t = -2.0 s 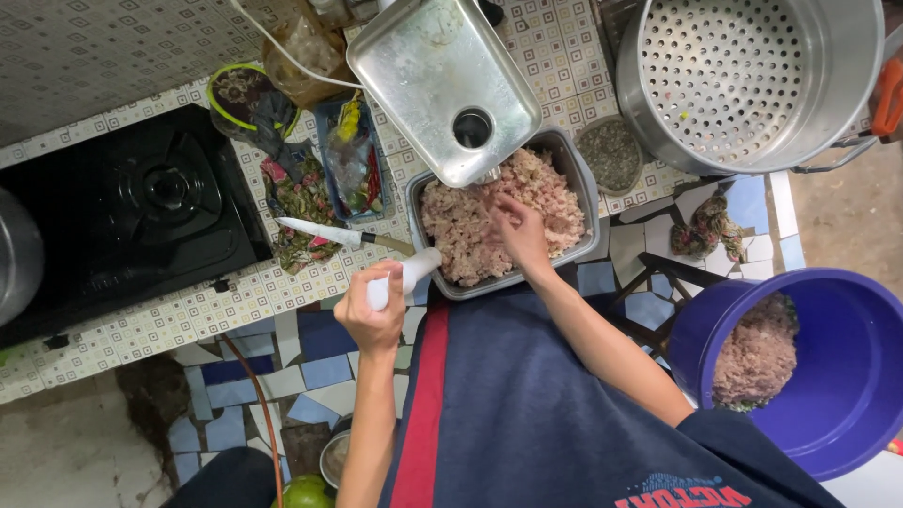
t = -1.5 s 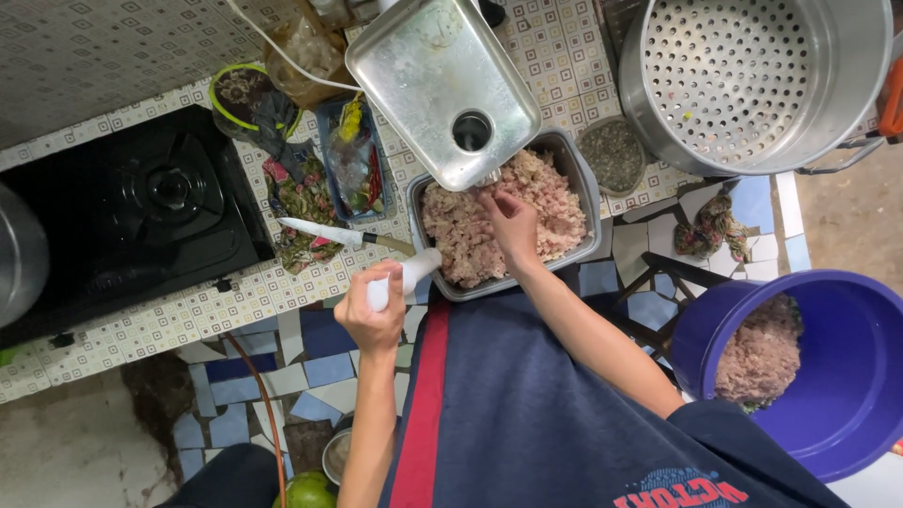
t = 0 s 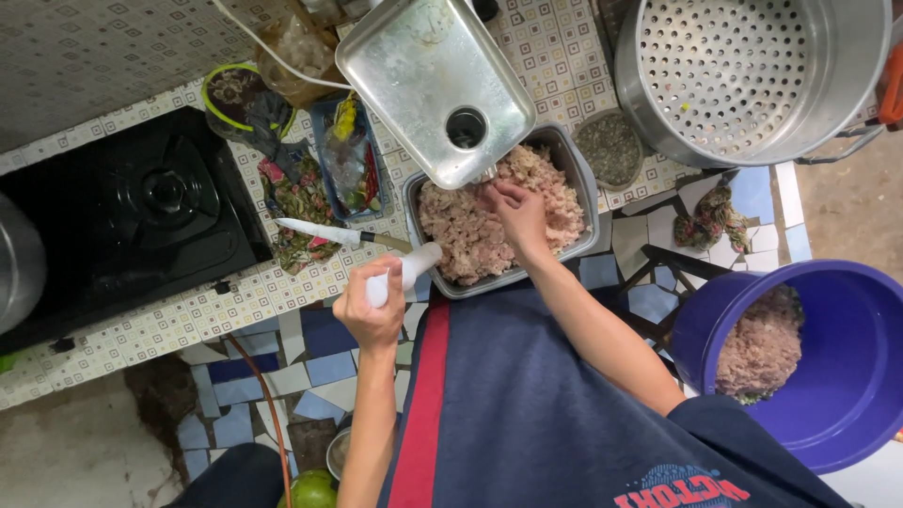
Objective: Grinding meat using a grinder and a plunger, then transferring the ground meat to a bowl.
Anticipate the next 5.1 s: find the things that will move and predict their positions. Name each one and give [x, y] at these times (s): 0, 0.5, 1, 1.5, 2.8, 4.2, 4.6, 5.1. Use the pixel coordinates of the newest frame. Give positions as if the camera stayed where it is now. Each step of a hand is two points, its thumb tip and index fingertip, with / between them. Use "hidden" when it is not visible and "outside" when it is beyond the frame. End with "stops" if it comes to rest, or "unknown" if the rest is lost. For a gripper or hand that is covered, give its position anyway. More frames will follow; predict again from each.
right hand: [486, 188]/[496, 182] [473, 195]/[481, 185] [487, 205]/[489, 191] [545, 197]/[537, 176] [476, 204]/[475, 201] [528, 195]/[523, 194] [535, 213]/[543, 206] [523, 204]/[529, 195]

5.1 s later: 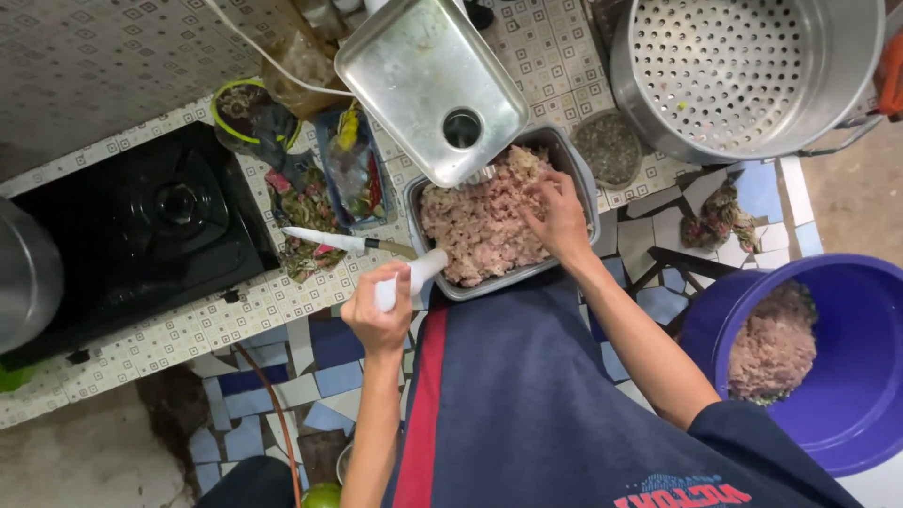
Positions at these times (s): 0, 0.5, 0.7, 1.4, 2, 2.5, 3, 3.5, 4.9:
white plastic plunger: [411, 277] [417, 274] [414, 277] [408, 278] [401, 281] [399, 284] [399, 285] [396, 289] [412, 271]
left hand: [408, 267]/[397, 282] [412, 261]/[400, 278] [410, 263]/[398, 280] [403, 266]/[391, 283] [398, 266]/[387, 283] [395, 270]/[386, 288] [393, 273]/[383, 291] [390, 277]/[381, 294] [406, 270]/[399, 283]
right hand: [520, 207]/[526, 198] [487, 205]/[493, 192] [482, 191]/[488, 187] [474, 216]/[481, 209] [484, 212]/[501, 191] [484, 198]/[490, 189] [485, 207]/[490, 196] [463, 203]/[475, 195] [518, 210]/[522, 182]

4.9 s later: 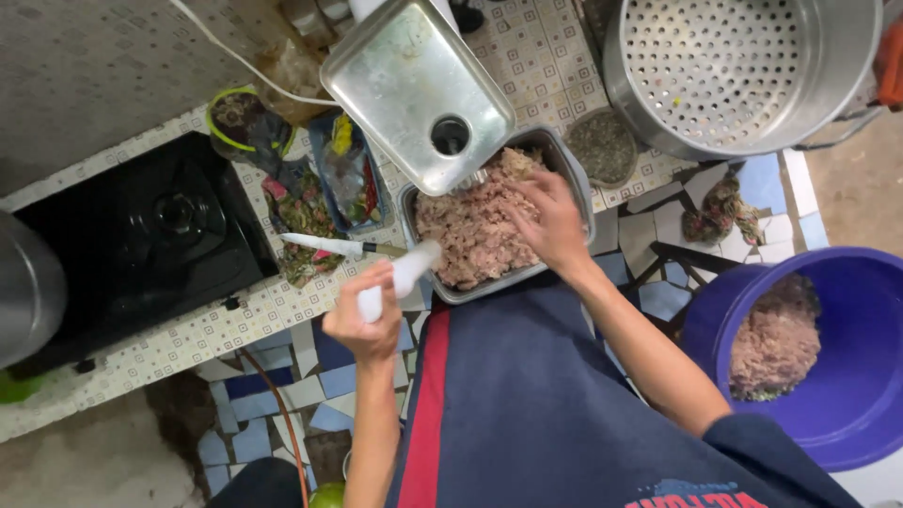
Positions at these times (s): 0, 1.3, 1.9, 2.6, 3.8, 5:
white plastic plunger: [399, 278] [383, 192] [396, 178] [403, 174] [413, 159] [438, 133]
left hand: [393, 278]/[387, 290] [372, 197]/[362, 203] [393, 169]/[382, 186] [406, 164]/[391, 183] [425, 144]/[401, 160] [420, 297]/[405, 293]
right hand: [509, 211]/[510, 184] [473, 192]/[469, 192] [454, 208]/[462, 200] [453, 209]/[455, 200] [530, 213]/[533, 182] [530, 189]/[530, 187]

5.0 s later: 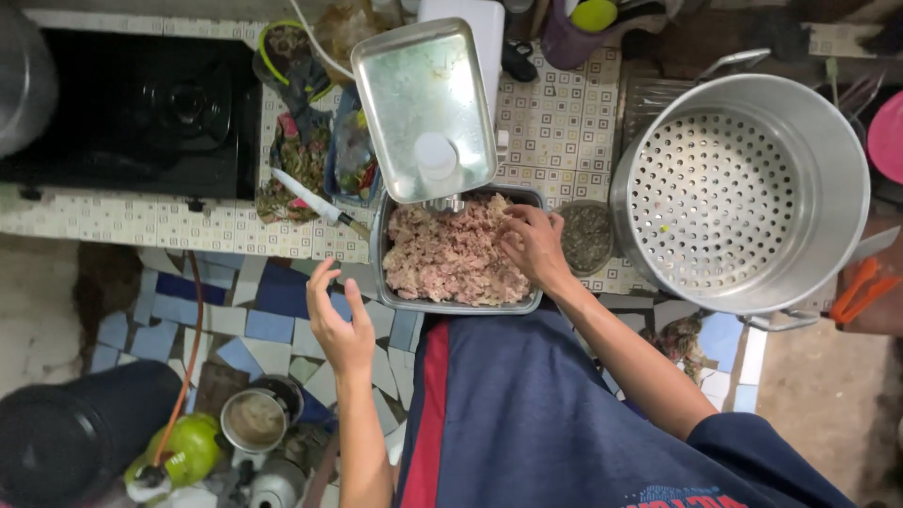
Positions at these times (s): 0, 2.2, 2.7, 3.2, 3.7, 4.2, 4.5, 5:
left hand: [350, 280]/[340, 269] [601, 143]/[639, 125] [286, 292]/[299, 288] [218, 261]/[227, 258] [213, 258]/[222, 256] [228, 253]/[236, 252] [228, 248]/[237, 247] [231, 243]/[240, 243]
right hand: [501, 237]/[502, 235] [517, 272]/[510, 259] [444, 223]/[462, 206] [418, 213]/[458, 217] [428, 214]/[446, 211] [436, 217]/[448, 216] stops

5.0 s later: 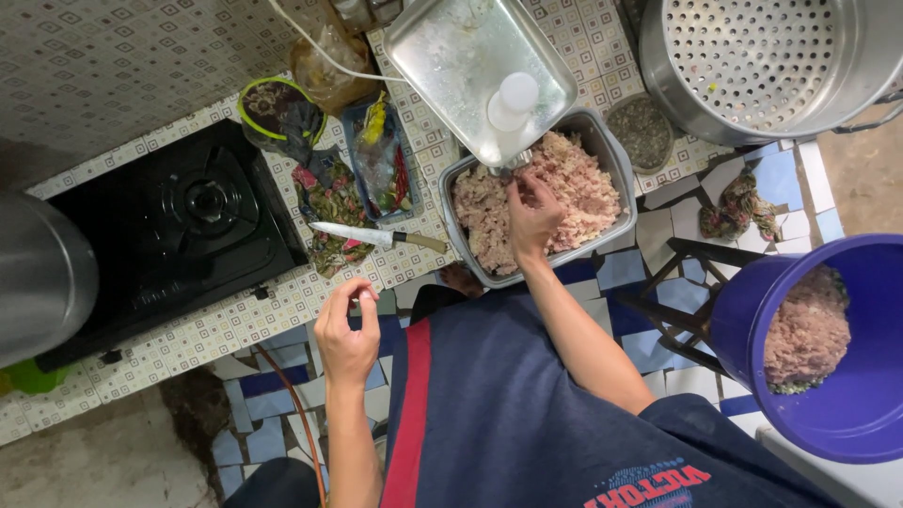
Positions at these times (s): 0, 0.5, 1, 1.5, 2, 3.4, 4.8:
gray rectangular plastic tub: [536, 198] [536, 198] [536, 198] [536, 198] [536, 198] [536, 199] [574, 247]
batch of ground meat: [536, 203] [536, 203] [536, 203] [536, 203] [536, 203] [536, 203] [566, 250]
left hand: [361, 287]/[370, 282] [368, 283]/[377, 280] [391, 268]/[400, 264] [443, 251]/[441, 243] [458, 251]/[438, 250] [465, 248]/[449, 247] [484, 229]/[481, 233]
right hand: [510, 181]/[522, 171] [531, 189]/[536, 180] [626, 167]/[629, 171] [597, 173]/[599, 162] [649, 166]/[628, 164] [611, 162]/[620, 114] [675, 222]/[673, 242]

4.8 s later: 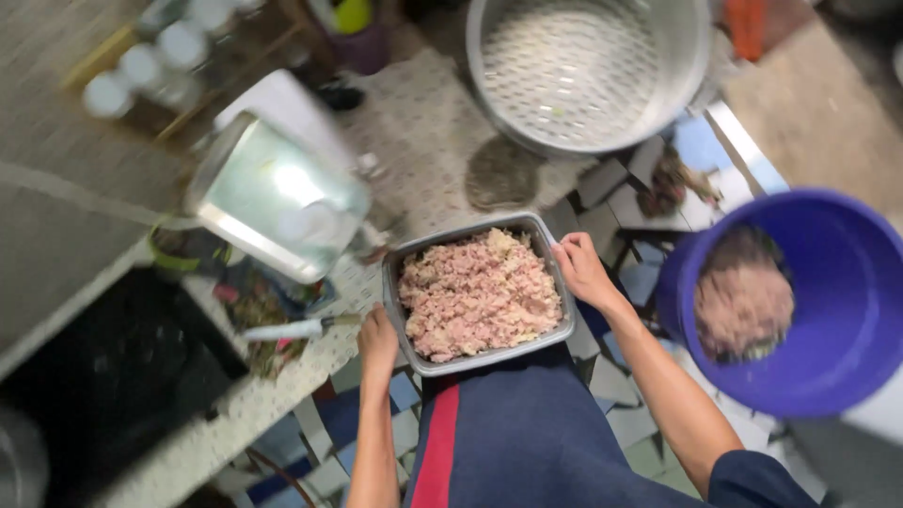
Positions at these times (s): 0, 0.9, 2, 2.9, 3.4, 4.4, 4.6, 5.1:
gray rectangular plastic tub: [477, 294] [850, 340] outside outside outside [637, 240] [539, 240] [422, 271]
batch of ground meat: [477, 295] [828, 343] [769, 293] stops
left hand: [374, 310]/[382, 309] [752, 253]/[729, 268] [686, 197]/[683, 194] [652, 242]/[646, 239] [536, 279]/[529, 276] [480, 328]/[474, 326] [450, 362]/[445, 362] [367, 378]/[367, 373]
right hand: [553, 248]/[561, 265] outside outside outside outside [736, 258]/[742, 247] [631, 222]/[618, 206] [471, 214]/[473, 220]

